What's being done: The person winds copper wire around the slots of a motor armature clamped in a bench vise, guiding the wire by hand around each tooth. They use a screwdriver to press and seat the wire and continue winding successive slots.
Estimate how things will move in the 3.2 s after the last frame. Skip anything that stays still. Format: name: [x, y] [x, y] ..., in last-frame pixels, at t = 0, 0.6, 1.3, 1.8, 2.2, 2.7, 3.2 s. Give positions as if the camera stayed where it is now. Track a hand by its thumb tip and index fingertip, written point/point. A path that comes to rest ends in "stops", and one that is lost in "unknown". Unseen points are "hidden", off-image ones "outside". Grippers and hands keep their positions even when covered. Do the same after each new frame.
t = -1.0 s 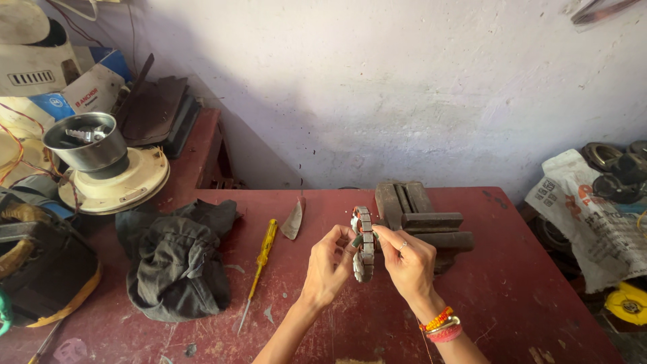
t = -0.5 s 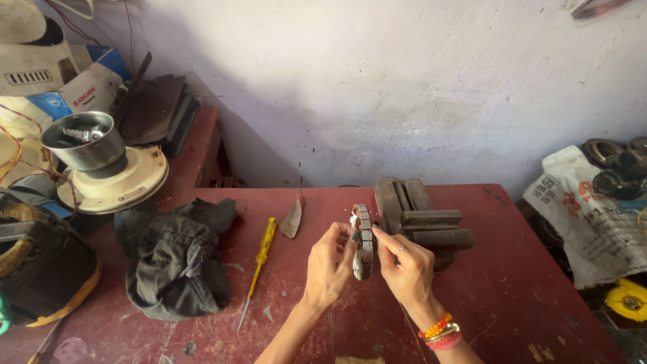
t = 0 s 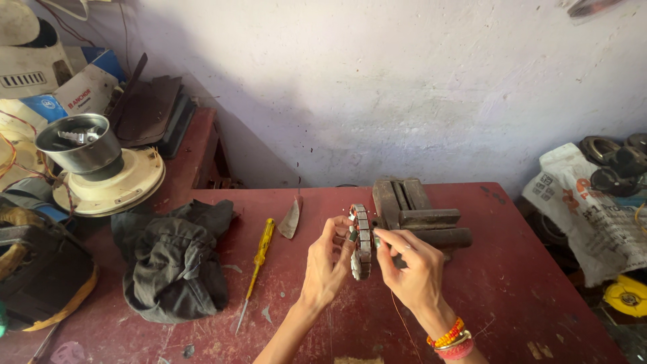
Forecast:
thin copper wire: [401, 320] [398, 316] [415, 322] [372, 268] [384, 274] [431, 319] [438, 335]
left hand: [354, 239]/[350, 224] [353, 241]/[354, 224] [356, 264]/[369, 241] [368, 262]/[368, 254] [364, 259]/[364, 252] [353, 250]/[348, 236] [354, 246]/[352, 234]
right hand: [382, 243]/[379, 228] [378, 250]/[376, 232] [381, 266]/[374, 257] [382, 286]/[377, 257] [410, 288]/[400, 274] [383, 230]/[375, 219] [379, 235]/[377, 228]

